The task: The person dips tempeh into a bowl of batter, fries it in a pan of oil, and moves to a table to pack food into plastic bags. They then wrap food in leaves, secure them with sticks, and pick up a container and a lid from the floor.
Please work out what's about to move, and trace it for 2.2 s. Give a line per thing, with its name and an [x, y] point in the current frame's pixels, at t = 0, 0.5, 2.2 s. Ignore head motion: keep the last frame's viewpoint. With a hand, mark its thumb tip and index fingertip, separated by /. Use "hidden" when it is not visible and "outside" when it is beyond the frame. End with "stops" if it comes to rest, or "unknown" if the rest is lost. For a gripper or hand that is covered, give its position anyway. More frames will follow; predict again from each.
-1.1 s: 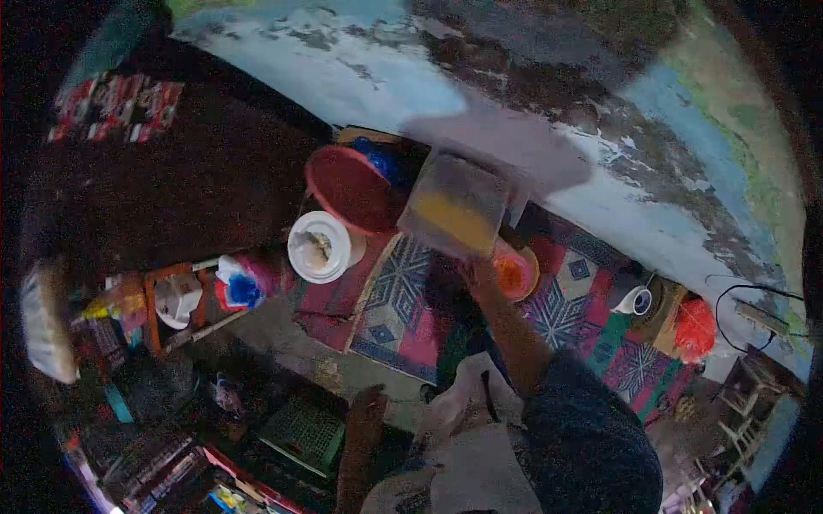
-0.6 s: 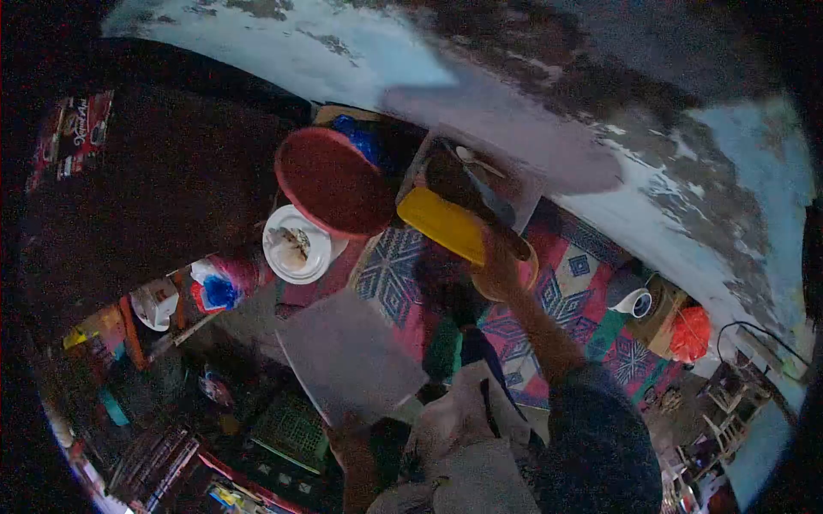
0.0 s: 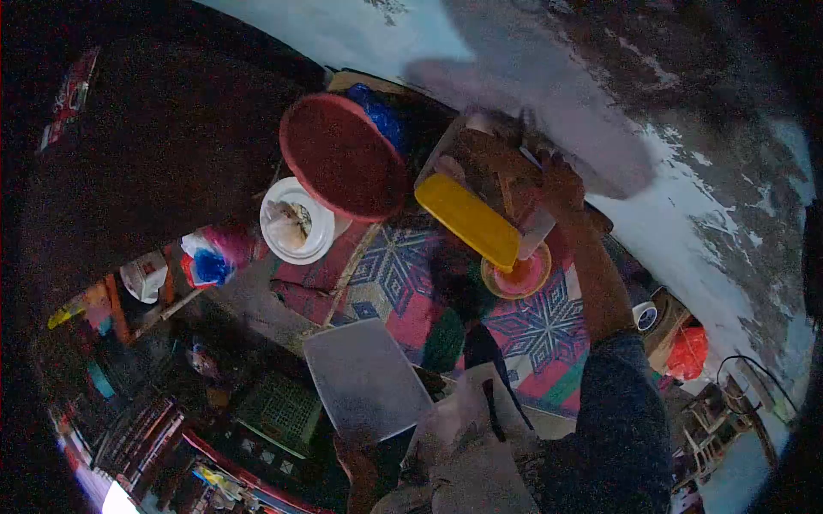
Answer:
translucent plastic lid: [366, 380] [371, 383] [493, 198]
left hand: [344, 429]/[338, 419] [342, 429]/[345, 418] [406, 466]/[408, 461]
right hand: [531, 182]/[544, 158] [477, 223]/[491, 182] [526, 170]/[511, 145]

